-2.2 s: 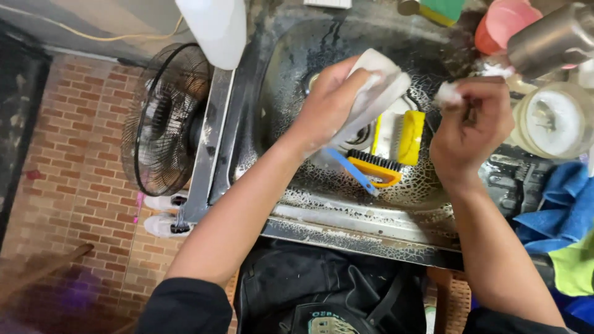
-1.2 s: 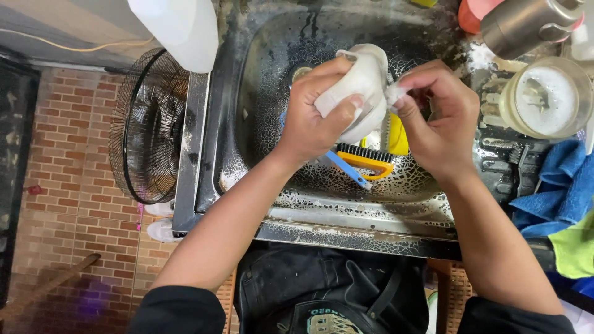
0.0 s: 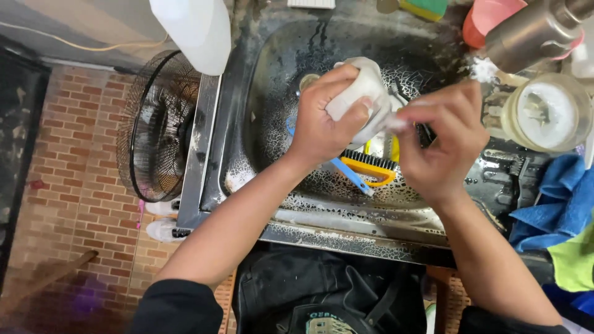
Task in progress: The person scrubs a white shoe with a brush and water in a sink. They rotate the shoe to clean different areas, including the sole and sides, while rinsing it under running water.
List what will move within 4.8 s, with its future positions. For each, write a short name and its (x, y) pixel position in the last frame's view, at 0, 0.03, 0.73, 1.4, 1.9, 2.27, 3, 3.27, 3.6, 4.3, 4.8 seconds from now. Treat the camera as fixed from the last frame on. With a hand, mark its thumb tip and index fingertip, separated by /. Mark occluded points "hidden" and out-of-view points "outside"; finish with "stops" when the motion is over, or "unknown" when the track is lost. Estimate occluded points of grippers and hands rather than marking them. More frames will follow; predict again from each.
white shoe: (364, 100) (363, 99) (349, 86) (355, 74) (324, 62) (353, 68) (454, 86) (447, 80) (433, 76) (311, 65) (295, 66)
small white sponge piece: (396, 122) (394, 123) (409, 90) (510, 178) (377, 57) (424, 78) hidden hidden hidden hidden hidden
left hand: (371, 99)/(377, 104) (372, 99)/(375, 105) (332, 64)/(348, 62) (352, 70)/(356, 66) (315, 55)/(320, 55) (356, 72)/(360, 54) (460, 76)/(459, 65) (454, 56)/(459, 41) (431, 46)/(444, 28) (279, 41)/(290, 17) (272, 48)/(282, 33)
right hand: (401, 104)/(400, 114) (401, 105)/(399, 115) (415, 82)/(415, 84) (517, 190)/(514, 180) (387, 56)/outside (442, 61)/(419, 83) (460, 73)/(444, 81) (456, 78)/(446, 80) (463, 78)/(453, 75) (393, 88)/(390, 99) outside

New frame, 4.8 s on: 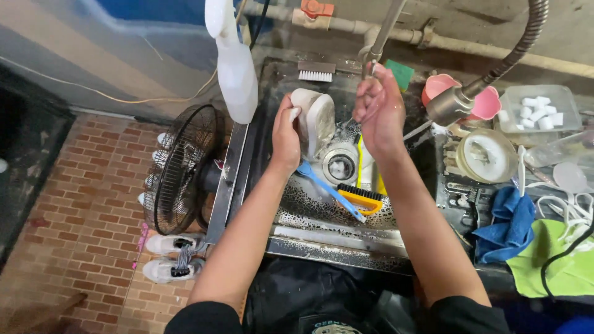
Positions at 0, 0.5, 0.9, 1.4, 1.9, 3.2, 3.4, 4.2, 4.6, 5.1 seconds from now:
white shoe: (314, 121) (347, 130) (373, 150) (350, 148) (352, 149) (357, 166) (356, 164) (352, 164) (349, 159) (350, 145)
small white sponge piece: hidden hidden hidden hidden (466, 193) (372, 143) (369, 143) hidden hidden (364, 129)
left hand: (299, 109)/(306, 101) (352, 144)/(343, 119) (364, 131)/(360, 141) (358, 138)/(348, 133) (359, 139)/(352, 133) (350, 146)/(365, 136) (350, 147)/(366, 137) (347, 142)/(360, 135) (343, 139)/(355, 131) (348, 137)/(350, 124)
right hand: (384, 74)/(372, 69) (376, 144)/(356, 145) (372, 153)/(395, 126) (484, 153)/(486, 154) (468, 201)/(468, 193) (375, 137)/(372, 142) (372, 140)/(369, 146) (368, 141)/(367, 148) (357, 154)/(358, 159) (368, 118)/(368, 123)

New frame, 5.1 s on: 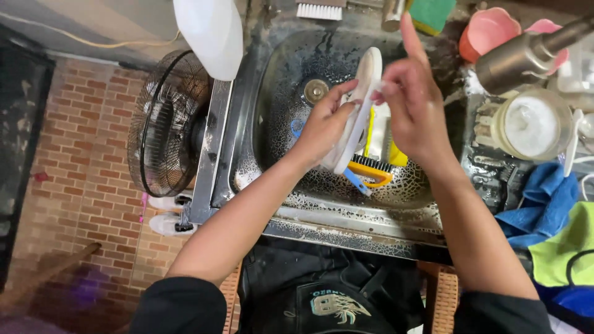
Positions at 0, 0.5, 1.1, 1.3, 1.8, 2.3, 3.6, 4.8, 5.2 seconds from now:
white shoe: (357, 111) (370, 150) (411, 102) (407, 101) (334, 123) (343, 120) (347, 127) stops
small white sponge piece: (378, 96) (374, 79) (546, 122) (519, 122) (359, 50) (433, 125) hidden hidden (323, 162)
left hand: (356, 101)/(360, 82) (383, 105)/(384, 93) (420, 84)/(401, 75) (409, 84)/(394, 74) (340, 93)/(344, 102) (355, 95)/(356, 94) (353, 102)/(363, 104) (351, 103)/(358, 112) (351, 102)/(356, 111)
right hand: (385, 79)/(383, 87) (389, 84)/(386, 82) (561, 126)/(548, 128) (526, 124)/(519, 126) (370, 52)/(367, 59) (445, 121)/(447, 121) (345, 127)/(341, 136) (347, 134)/(343, 140) (333, 141)/(341, 150)

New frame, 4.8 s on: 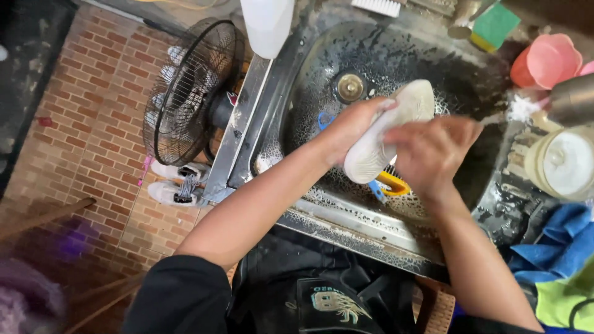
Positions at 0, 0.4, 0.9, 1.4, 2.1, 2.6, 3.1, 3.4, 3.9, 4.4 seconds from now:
small white sponge piece: hidden (360, 163) hidden hidden (407, 116) hidden hidden hidden hidden hidden
left hand: (399, 107)/(402, 118) (399, 106)/(399, 117) (395, 104)/(395, 98) (400, 108)/(397, 99) (396, 110)/(409, 111) (399, 115)/(412, 111) (398, 109)/(407, 115) (394, 108)/(401, 109) stops
right hand: (391, 139)/(384, 145) (377, 144)/(381, 154) (385, 148)/(381, 146) (388, 140)/(386, 149) (417, 114)/(409, 127) (443, 106)/(439, 118) (423, 115)/(418, 126) (406, 132)/(399, 142) (403, 132)/(399, 145) (398, 133)/(400, 146)

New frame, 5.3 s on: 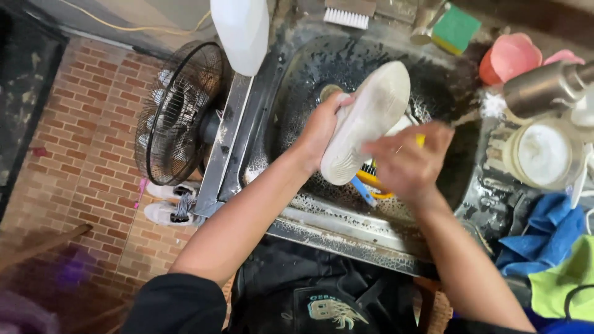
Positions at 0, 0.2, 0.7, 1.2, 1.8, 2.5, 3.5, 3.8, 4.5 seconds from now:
white shoe: (367, 121) (363, 120) (362, 114) (358, 108) (363, 104) (343, 94) (384, 136) (371, 130) (371, 124)
small white sponge piece: hidden hidden hidden (361, 139) (355, 140) (393, 138) hidden hidden hidden
small black brush: (518, 209) (518, 209) (518, 209) (518, 209) (518, 209) hidden hidden hidden (403, 111)
left hand: (354, 100)/(365, 102) (348, 98)/(359, 100) (347, 93)/(356, 101) (345, 90)/(357, 92) (340, 92)/(348, 85) (331, 79)/(339, 76) (379, 117)/(391, 109) (369, 104)/(377, 112) (372, 92)/(381, 107)
right hand: (380, 131)/(383, 148) (379, 126)/(379, 137) (374, 129)/(378, 141) (368, 135)/(367, 146) (359, 133)/(362, 140) (382, 136)/(384, 133) (525, 212)/(529, 208) (578, 109)/(575, 102) (416, 103)/(415, 129)

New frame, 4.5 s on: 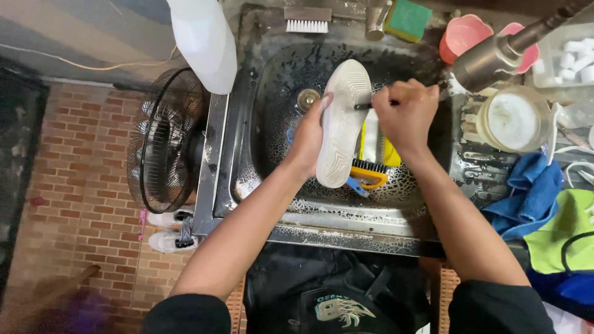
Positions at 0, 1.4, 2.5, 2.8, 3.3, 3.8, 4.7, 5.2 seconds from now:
white shoe: (343, 122) (345, 132) (344, 133) (345, 129) (342, 126) (332, 117) (320, 113) (328, 122)
small black brush: (369, 106) (375, 112) (374, 116) (380, 101) (380, 103) (343, 150) (328, 165) (324, 164)
left hand: (336, 93)/(349, 105) (337, 103)/(353, 114) (342, 103)/(353, 112) (340, 101)/(352, 110) (334, 100)/(346, 110) (318, 93)/(331, 102) (309, 85)/(324, 99) (321, 92)/(332, 104)
right hand: (382, 95)/(386, 120) (390, 94)/(399, 118) (383, 98)/(394, 121) (393, 91)/(402, 111) (391, 93)/(402, 116) (351, 127)/(370, 150) (344, 129)/(358, 155) (339, 126)/(355, 151)

